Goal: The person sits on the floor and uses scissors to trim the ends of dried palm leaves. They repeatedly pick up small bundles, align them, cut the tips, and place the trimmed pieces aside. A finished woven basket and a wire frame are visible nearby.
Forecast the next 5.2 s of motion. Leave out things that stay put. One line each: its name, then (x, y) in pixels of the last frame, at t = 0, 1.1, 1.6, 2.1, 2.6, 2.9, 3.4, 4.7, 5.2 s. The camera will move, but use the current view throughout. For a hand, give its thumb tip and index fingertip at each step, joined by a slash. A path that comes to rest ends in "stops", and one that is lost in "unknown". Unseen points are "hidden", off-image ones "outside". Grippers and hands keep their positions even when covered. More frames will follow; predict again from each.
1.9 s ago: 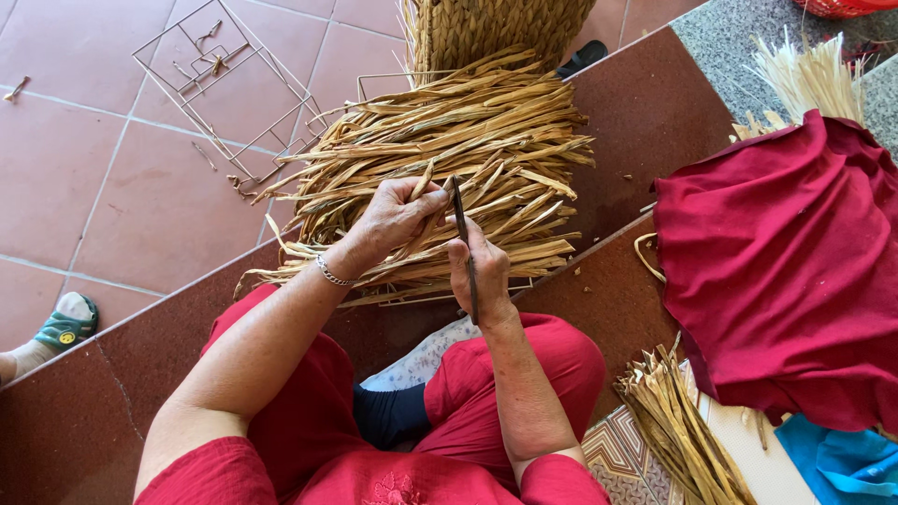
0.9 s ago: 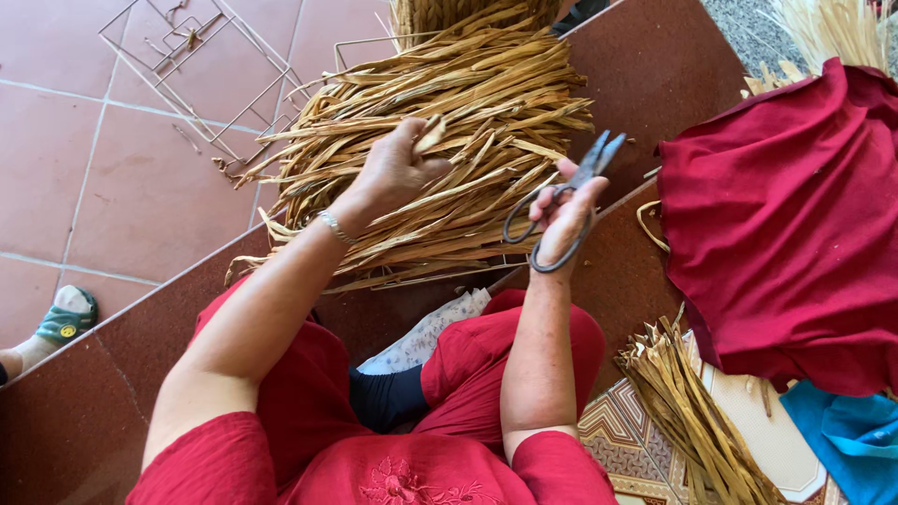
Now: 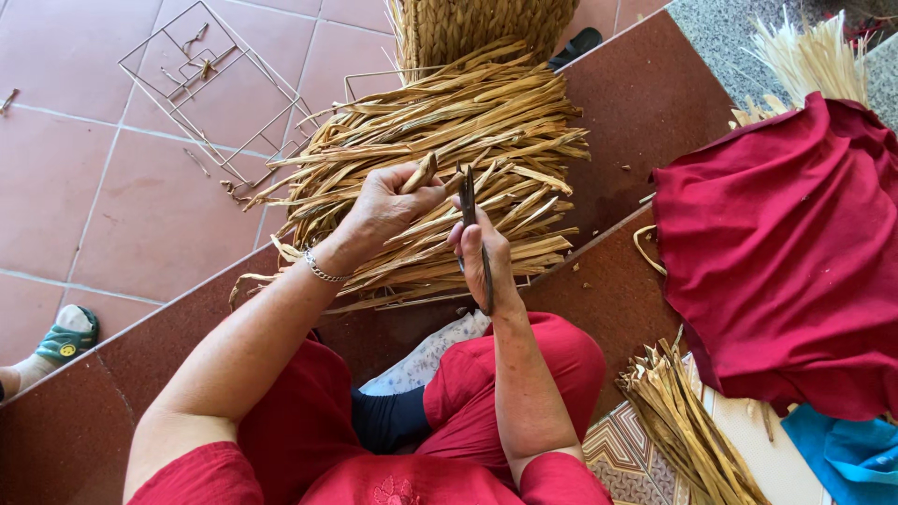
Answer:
black metal scissors: (474, 231) (510, 230) (589, 232) (519, 223) (474, 235) (475, 237) (554, 219) (486, 229) (553, 223)
small bundle of dried palm leaves: (414, 182) (420, 187) (477, 198) (443, 168) (415, 180) (419, 181) (424, 163) (433, 181) (440, 186)
left hand: (444, 190)/(441, 196) (445, 183)/(445, 190) (486, 217)/(473, 204) (465, 177)/(464, 178) (452, 188)/(448, 195) (450, 192)/(445, 200) (443, 170)/(435, 167) (459, 191)/(456, 192) (435, 204)/(436, 198)
right hand: (471, 228)/(456, 199) (531, 226)/(496, 213) (632, 227)/(583, 201) (525, 207)/(508, 189) (466, 229)/(460, 198) (470, 232)/(462, 211) (582, 209)/(535, 200) (498, 222)/(469, 214) (591, 215)/(538, 202)

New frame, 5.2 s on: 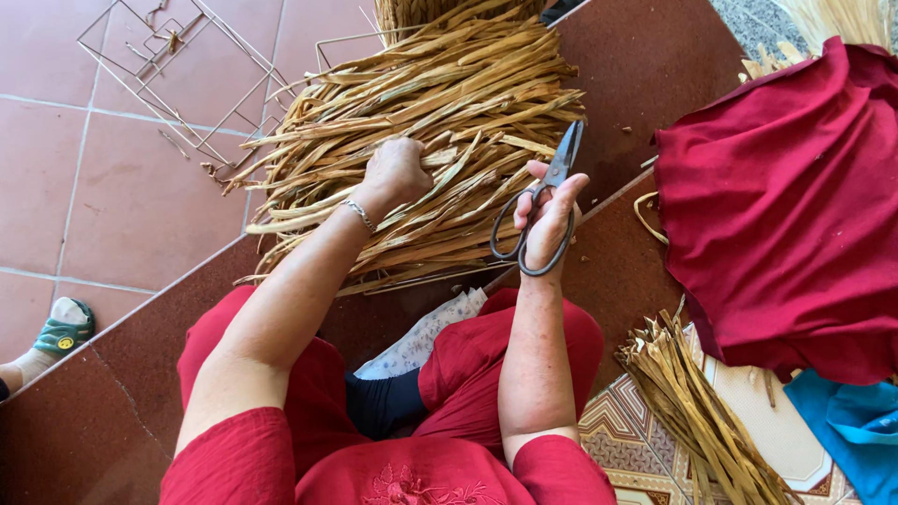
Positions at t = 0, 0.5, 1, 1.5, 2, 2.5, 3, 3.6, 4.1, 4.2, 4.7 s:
black metal scissors: (547, 191) (540, 192) (521, 187) (496, 192) (487, 197) (457, 210) (452, 211) (455, 213) (463, 212) (458, 213) (457, 217)
small bundle of dried palm leaves: (428, 156) (389, 119) (335, 88) (394, 137) (398, 163) (408, 152) (404, 148) (415, 154) (410, 154) (402, 147) (398, 144)
left hand: (423, 175)/(425, 169) (400, 124)/(394, 110) (349, 87)/(326, 77) (422, 158)/(416, 163) (424, 175)/(422, 177) (437, 160)/(435, 169) (435, 160)/(433, 166) (442, 163)/(436, 164) (441, 162)/(441, 169) (435, 158)/(434, 165) (432, 159)/(429, 168)
right hand: (587, 181)/(532, 169) (574, 182)/(524, 170) (539, 174)/(504, 169) (497, 179)/(479, 162) (482, 186)/(466, 171) (454, 200)/(438, 180) (451, 209)/(433, 186) (481, 197)/(430, 207) (482, 205)/(440, 188) (472, 208)/(435, 186) (452, 214)/(439, 194)

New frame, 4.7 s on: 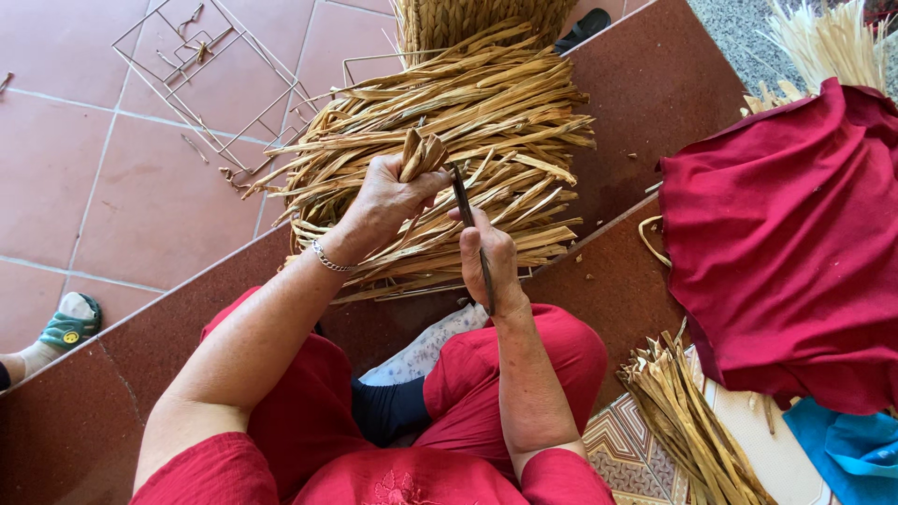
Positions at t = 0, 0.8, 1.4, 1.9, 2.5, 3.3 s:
black metal scissors: (470, 231) (472, 231) (564, 211) (527, 211) (517, 210) (476, 231)
small bundle of dried palm leaves: (418, 160) (432, 169) (453, 156) (453, 141) (451, 136) (432, 165)
left hand: (450, 176)/(446, 184) (460, 183)/(457, 180) (468, 180)/(454, 163) (475, 156)/(470, 149) (475, 150)/(475, 149) (461, 177)/(457, 189)
right hand: (467, 228)/(454, 209) (510, 213)/(459, 224) (574, 190)/(546, 191) (523, 190)/(511, 201) (518, 192)/(500, 188) (470, 221)/(461, 204)

